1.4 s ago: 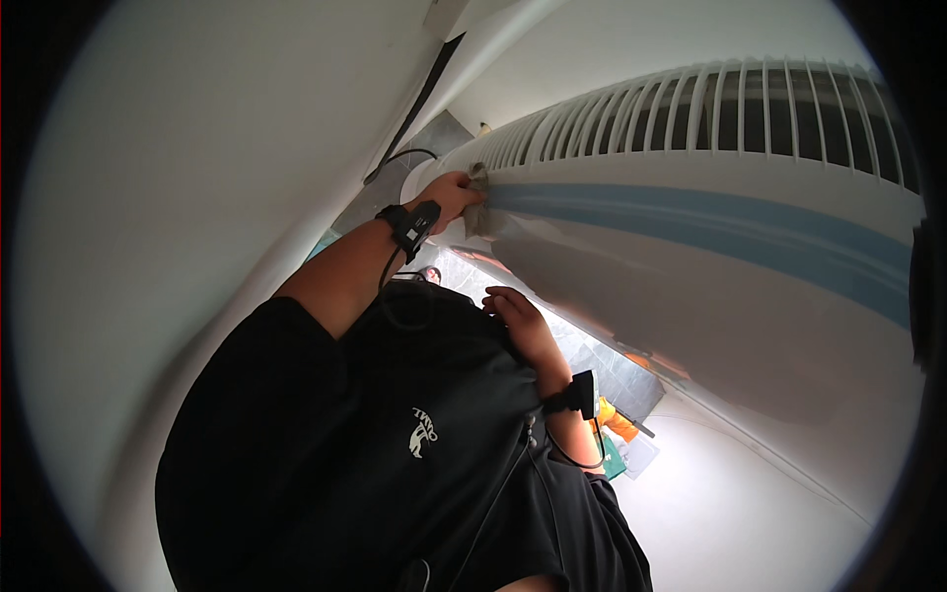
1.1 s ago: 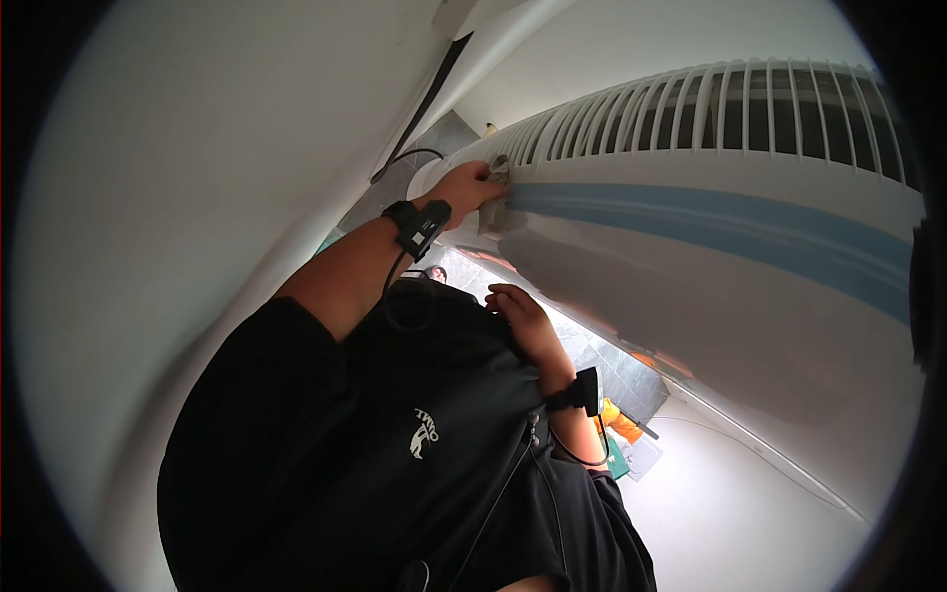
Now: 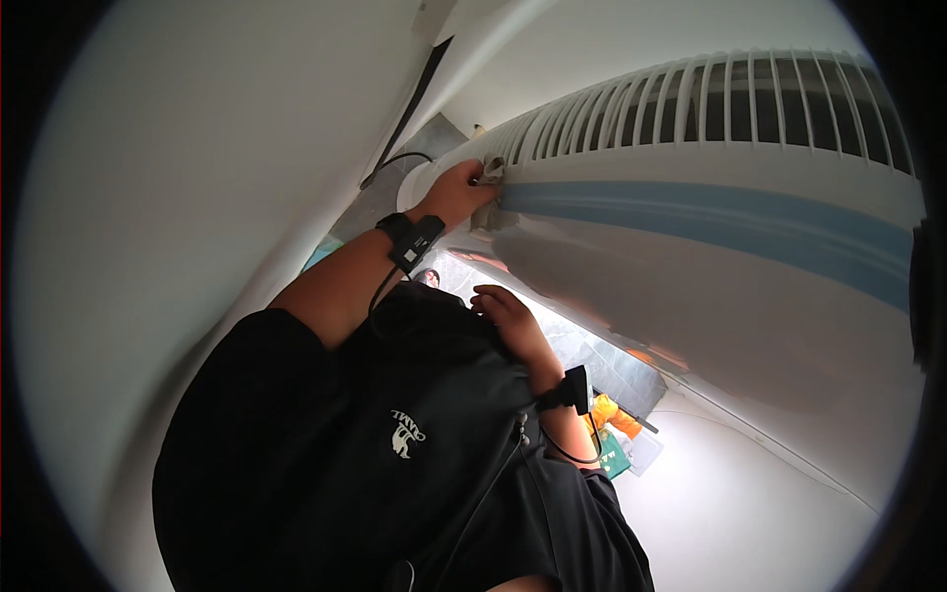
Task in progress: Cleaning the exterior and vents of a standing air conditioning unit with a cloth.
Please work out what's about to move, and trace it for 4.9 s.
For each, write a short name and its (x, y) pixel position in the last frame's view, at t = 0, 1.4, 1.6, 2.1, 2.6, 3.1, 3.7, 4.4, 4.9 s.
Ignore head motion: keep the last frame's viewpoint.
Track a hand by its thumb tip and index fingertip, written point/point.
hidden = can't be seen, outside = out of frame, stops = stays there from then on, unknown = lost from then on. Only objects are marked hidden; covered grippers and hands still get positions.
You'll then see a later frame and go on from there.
gray cleaning cloth: (490, 192) (446, 201) (449, 201) (442, 202) (442, 200) (460, 200) (494, 204) (454, 191) (462, 241)
left hand: (490, 192)/(493, 178) (450, 198)/(449, 192) (453, 194)/(453, 189) (449, 204)/(448, 198) (444, 200)/(443, 197) (462, 200)/(461, 198) (499, 188)/(492, 186) (457, 182)/(463, 185) (459, 217)/(464, 218)
right hand: (486, 298)/(476, 293) (487, 317)/(477, 310) (489, 309)/(479, 301) (494, 308)/(483, 301) (500, 320)/(490, 313) (497, 317)/(486, 309) (457, 291)/(448, 279) (441, 290)/(438, 277) (474, 266)/(482, 249)

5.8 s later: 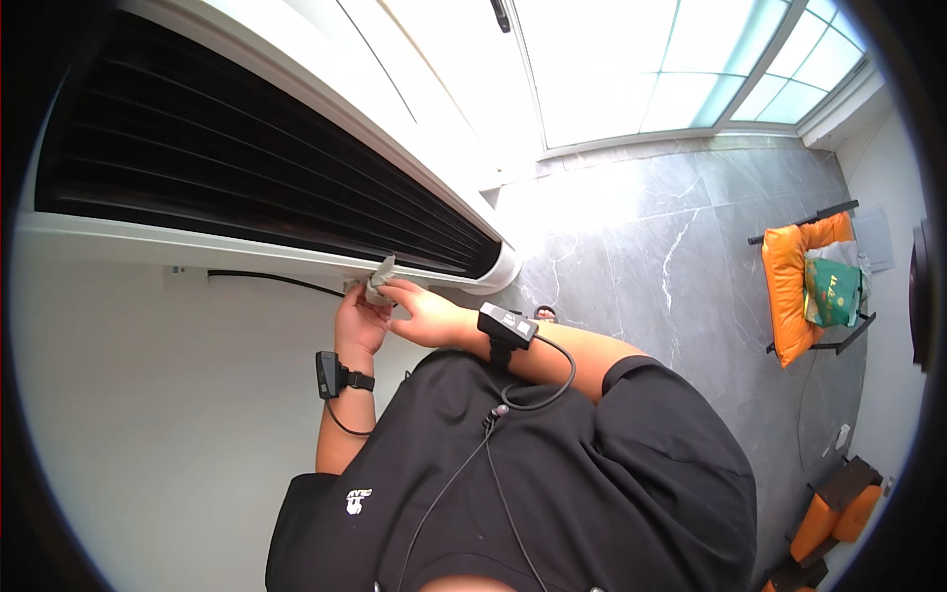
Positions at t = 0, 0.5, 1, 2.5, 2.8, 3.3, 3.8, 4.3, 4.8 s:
gray cleaning cloth: (377, 284) (371, 289) (380, 292) (353, 277) (360, 270) (338, 257) (352, 255) (386, 260) (379, 270)
left hand: (357, 284)/(370, 277) (357, 288)/(368, 280) (368, 287)/(378, 277) (354, 274)/(365, 257) (367, 276)/(379, 265) (338, 269)/(349, 261) (350, 260)/(359, 264) (374, 264)/(381, 275) (373, 272)/(381, 277)
right hand: (394, 324)/(381, 286) (391, 324)/(378, 284) (397, 323)/(382, 282) (360, 282)/(345, 260) (365, 276)/(355, 260) (335, 257)/(331, 250) (351, 259)/(352, 255) (393, 258)/(400, 254) (388, 266)/(395, 265)

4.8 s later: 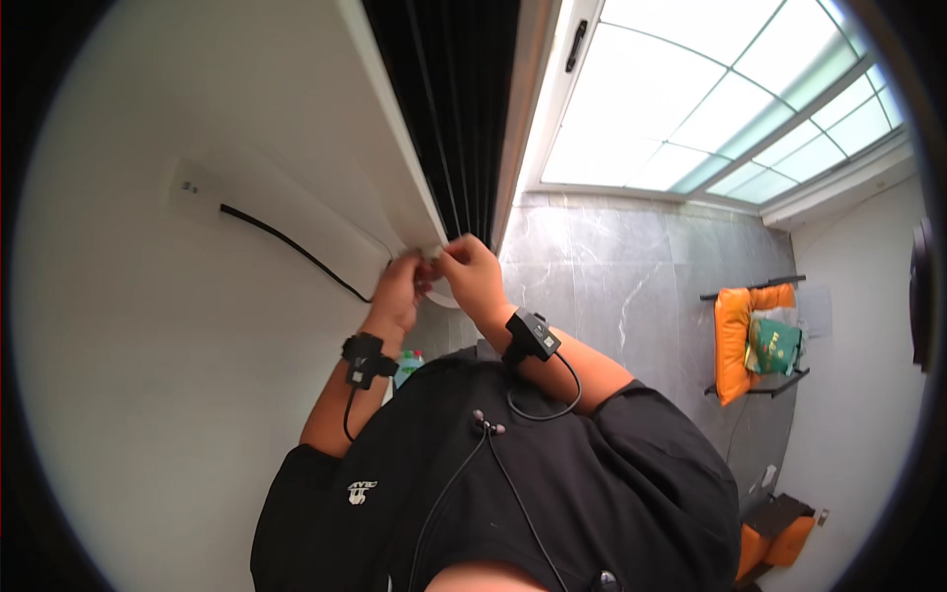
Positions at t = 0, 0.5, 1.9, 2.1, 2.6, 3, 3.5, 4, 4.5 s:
gray cleaning cloth: (431, 256) (423, 253) (418, 236) (398, 197) (415, 216) (437, 255) (434, 261) (435, 266) (440, 276)
left hand: (421, 256)/(429, 264) (416, 254)/(427, 253) (413, 232)/(420, 236) (394, 202)/(404, 209) (406, 218)/(425, 227) (433, 256)/(441, 247) (425, 263)/(436, 261) stops
right hand: (444, 254)/(449, 255) (438, 252)/(443, 252) (437, 227)/(436, 218) (427, 193)/(425, 183) (433, 212)/(433, 206) (449, 251)/(448, 246) (449, 256)/(447, 254) (448, 257)/(447, 258) (451, 265)/(447, 266)

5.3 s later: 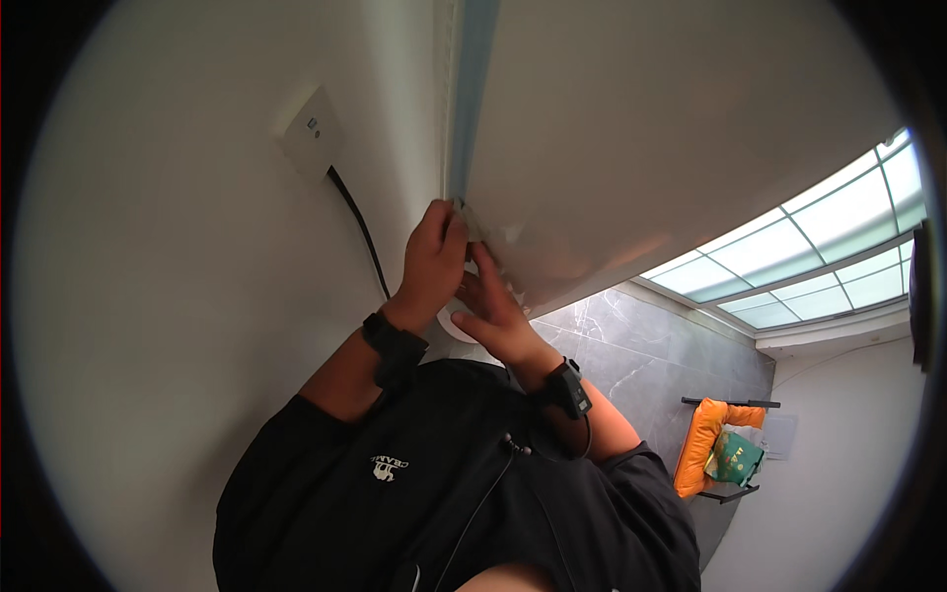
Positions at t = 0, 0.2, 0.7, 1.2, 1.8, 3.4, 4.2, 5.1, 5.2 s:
gray cleaning cloth: (469, 231) (475, 210) (478, 190) (480, 212) (470, 242) (452, 260) (466, 274) stops
left hand: (458, 216)/(464, 220) (459, 203)/(463, 204) (459, 186)/(459, 193) (461, 194)/(462, 202) (457, 215)/(468, 226) (452, 265)/(456, 265) (474, 285)/(468, 284) (467, 286)/(474, 279) (463, 280)/(461, 261)
right hand: (457, 318)/(473, 244) (457, 301)/(477, 227) (463, 289)/(461, 212) (462, 294)/(449, 295) (460, 301)/(453, 305) (475, 320)/(467, 325) (488, 318)/(479, 322) (488, 293)/(475, 306) (489, 293)/(476, 306)

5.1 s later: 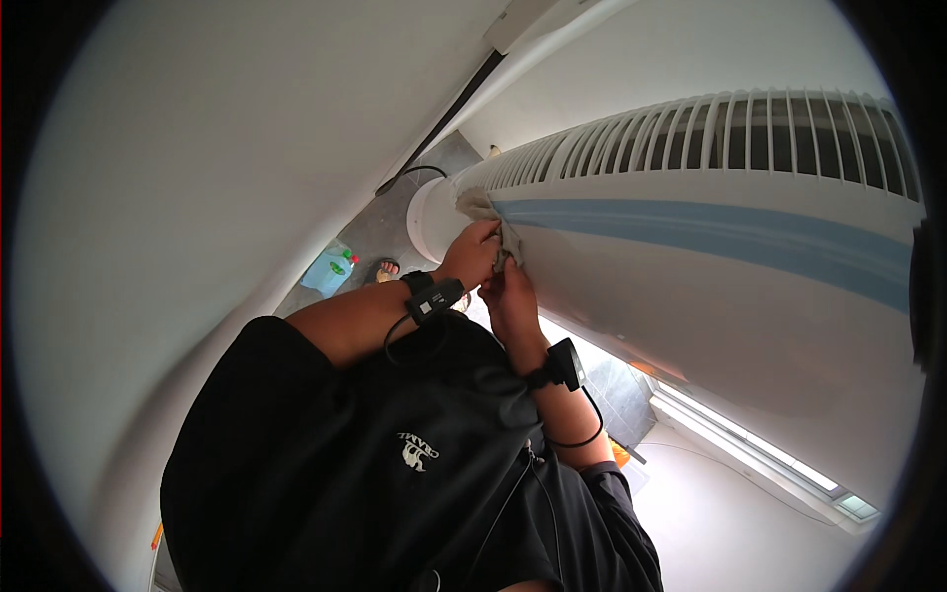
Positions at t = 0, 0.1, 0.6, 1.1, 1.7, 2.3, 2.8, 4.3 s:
gray cleaning cloth: (500, 228) (502, 224) (506, 224) (505, 219) (514, 222) (512, 222) (511, 219) (471, 226)
left hand: (494, 240)/(500, 232) (499, 235)/(506, 214) (494, 237)/(512, 213) (493, 230)/(507, 216) (498, 226)/(509, 215) (501, 207)/(515, 219) (506, 198)/(518, 207) (494, 231)/(487, 222)
right hand: (512, 261)/(492, 266) (513, 262)/(493, 266) (493, 266)/(478, 277) (496, 262)/(487, 255) (505, 255)/(491, 257) (497, 253)/(490, 239) (497, 253)/(493, 239) (472, 283)/(489, 252)

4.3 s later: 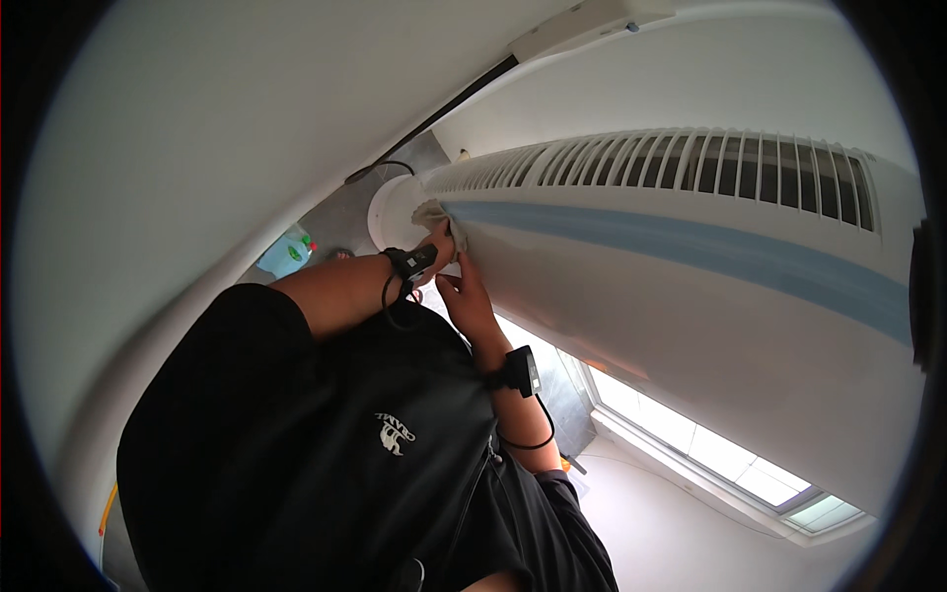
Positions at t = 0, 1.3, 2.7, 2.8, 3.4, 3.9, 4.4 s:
gray cleaning cloth: (442, 223) (473, 208) (430, 216) (435, 216) (429, 206) (452, 220) (479, 235)
left hand: (463, 232)/(456, 223) (465, 234)/(481, 211) (430, 229)/(444, 220) (442, 225)/(453, 219) (431, 234)/(429, 211) (454, 222)/(453, 217) (485, 211)/(492, 225)
right hand: (439, 278)/(457, 251) (432, 273)/(444, 249) (421, 261)/(442, 236) (424, 263)/(444, 239) (409, 287)/(419, 257) (432, 282)/(435, 253) (483, 278)/(472, 254)

